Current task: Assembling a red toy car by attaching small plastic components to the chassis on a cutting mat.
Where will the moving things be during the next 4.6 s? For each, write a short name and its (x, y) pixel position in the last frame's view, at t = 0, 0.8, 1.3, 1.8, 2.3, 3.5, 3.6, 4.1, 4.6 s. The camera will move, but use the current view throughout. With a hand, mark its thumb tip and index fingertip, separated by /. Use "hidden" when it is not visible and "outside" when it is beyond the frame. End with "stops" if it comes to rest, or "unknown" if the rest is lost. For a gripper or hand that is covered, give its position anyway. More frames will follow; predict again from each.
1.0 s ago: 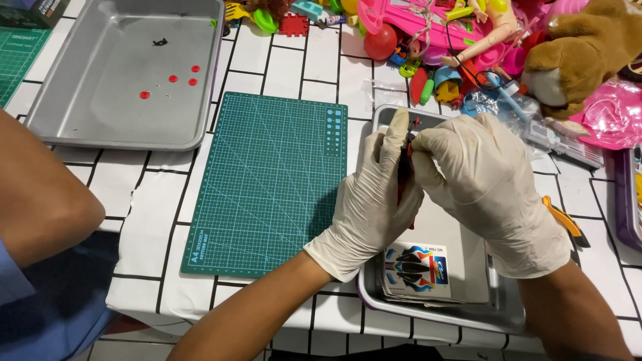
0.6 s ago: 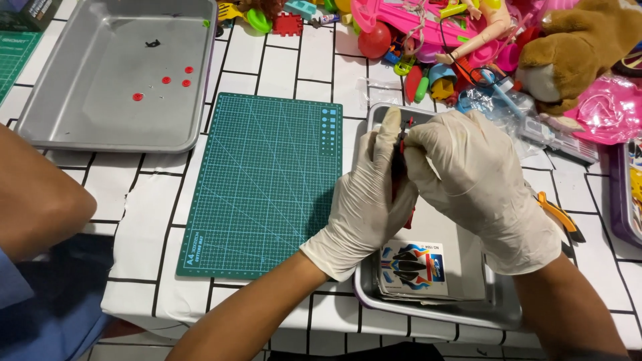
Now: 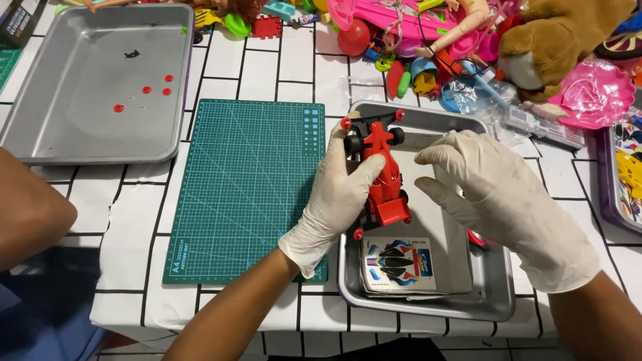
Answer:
red toy car: (380, 175) (408, 179) (401, 196) (402, 201) (402, 205) stops
left hand: (379, 155)/(363, 115) (420, 163)/(405, 141) (408, 187)/(384, 147) (413, 199)/(406, 159) (415, 237)/(416, 181) (412, 255)/(420, 159) (418, 255)/(423, 155) (417, 249)/(417, 156) (414, 256)/(434, 157)
right hand: (422, 184)/(422, 161) (440, 187)/(442, 176) (446, 190)/(447, 187) (442, 192)/(447, 187) (438, 194)/(445, 187) (439, 190)/(440, 182) (439, 190)/(442, 181) (436, 192)/(438, 180) (437, 183)/(435, 176)

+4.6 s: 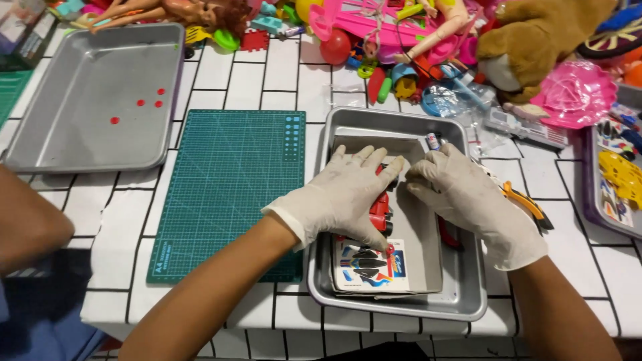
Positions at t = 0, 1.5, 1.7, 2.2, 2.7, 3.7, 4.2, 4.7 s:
red toy car: (378, 209) (372, 204) (369, 192) (363, 197) (363, 197) (363, 197) (363, 197) (381, 228)
shallow cardboard box: (386, 214) (386, 214) (386, 214) (386, 214) (383, 215) (383, 215) (383, 217) (400, 199)
left hand: (385, 256)/(404, 160) (368, 257)/(351, 208) (360, 242)/(348, 212) (342, 217)/(333, 176) (339, 177)/(325, 151) (339, 169)/(327, 140) (341, 163)/(328, 134) (336, 164)/(333, 140)
right hand: (413, 185)/(411, 178) (401, 191)/(407, 192) (394, 213)/(399, 209) (401, 198)/(408, 192) (398, 158)/(402, 134) (400, 149)/(404, 136) (403, 145)/(406, 138) (443, 117)/(443, 105)

